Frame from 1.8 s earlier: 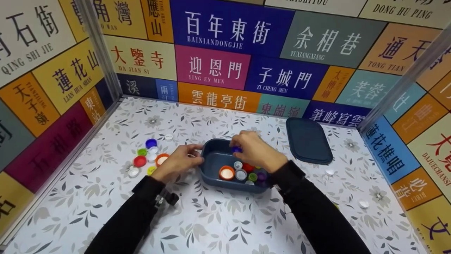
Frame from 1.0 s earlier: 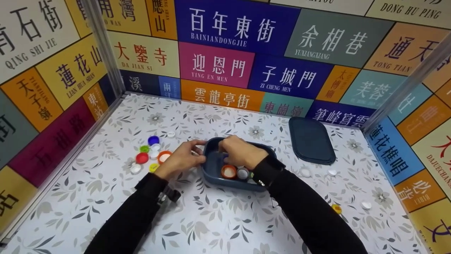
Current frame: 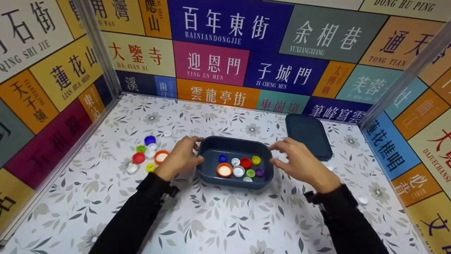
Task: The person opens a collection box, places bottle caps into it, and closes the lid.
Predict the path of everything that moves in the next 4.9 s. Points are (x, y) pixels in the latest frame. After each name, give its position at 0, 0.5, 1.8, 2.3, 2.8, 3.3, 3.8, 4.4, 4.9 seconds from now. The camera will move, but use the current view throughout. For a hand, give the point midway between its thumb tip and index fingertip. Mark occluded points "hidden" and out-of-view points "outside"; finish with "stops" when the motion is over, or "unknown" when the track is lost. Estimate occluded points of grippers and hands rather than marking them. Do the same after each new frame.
small yellow bottle cap: (333, 204) (333, 204) (330, 200) (322, 195) (294, 167) (264, 158) (260, 166) stops
right hand: (274, 152) (318, 168) (331, 197) (324, 194) (297, 166) (266, 156) (264, 160) (271, 154) (288, 150)

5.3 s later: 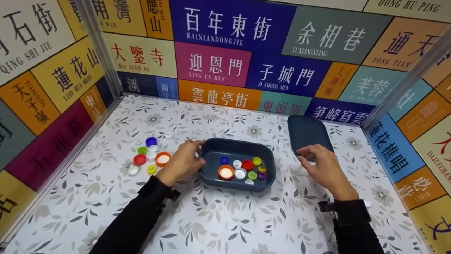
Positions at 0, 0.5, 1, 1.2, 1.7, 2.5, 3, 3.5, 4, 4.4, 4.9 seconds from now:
small white bottle cap: hidden hidden hidden hidden (332, 169) (332, 170) (325, 165) (275, 155) (263, 162) stops
right hand: (302, 153) (319, 154) (329, 158) (330, 160) (330, 164) (334, 168) (326, 163) (281, 153) (266, 159) (268, 159) (285, 154)

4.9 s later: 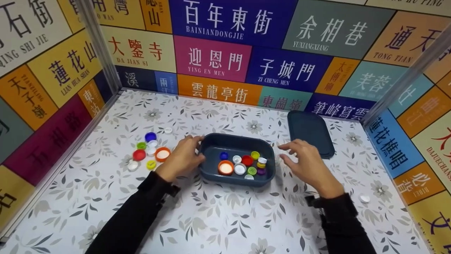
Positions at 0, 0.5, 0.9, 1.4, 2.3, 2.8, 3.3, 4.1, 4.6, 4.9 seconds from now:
small white bottle cap: (365, 198) (364, 198) (362, 197) (361, 197) (350, 190) (323, 165) (289, 148) (246, 147) (241, 152) (241, 152)
right hand: (285, 149) (333, 162) (356, 183) (355, 193) (350, 187) (323, 163) (291, 147) (250, 145) stops

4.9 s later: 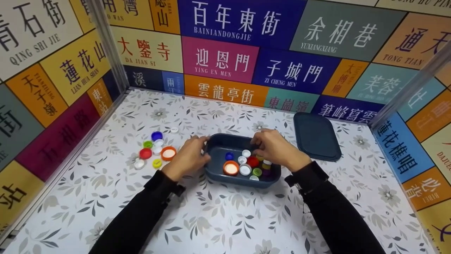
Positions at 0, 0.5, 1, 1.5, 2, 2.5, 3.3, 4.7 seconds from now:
translucent bottle cap: hidden hidden hidden hidden (310, 167) (310, 167) (263, 144) (216, 164)
right hand: (258, 146) (270, 144) (293, 145) (309, 158) (309, 165) (308, 164) (263, 142) (226, 153)

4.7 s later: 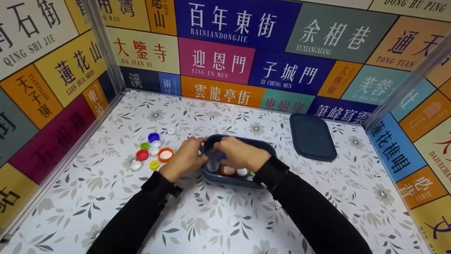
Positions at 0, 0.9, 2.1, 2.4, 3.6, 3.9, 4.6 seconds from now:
large orange cap with white inside: (166, 155) (166, 155) (166, 155) (167, 154) (173, 151) (182, 146) (219, 150)
left hand: (210, 145) (210, 145) (210, 142) (195, 132) (180, 148) (190, 142) (227, 147)
right hand: (223, 154) (271, 143) (275, 155) stops

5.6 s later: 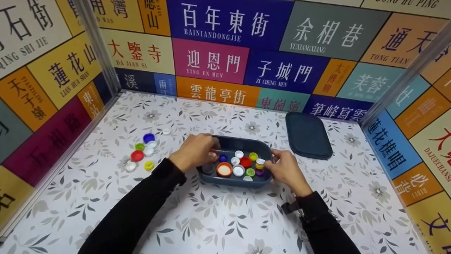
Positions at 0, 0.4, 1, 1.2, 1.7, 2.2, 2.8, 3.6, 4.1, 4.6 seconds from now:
small white bottle cap: hidden hidden hidden hidden (176, 156) (177, 155) (197, 149) (214, 169) (213, 172) (213, 174)
left hand: (222, 150) (215, 144) (185, 148) (183, 152) (183, 154) (184, 153) (204, 149) (221, 166) (222, 165) (206, 144)

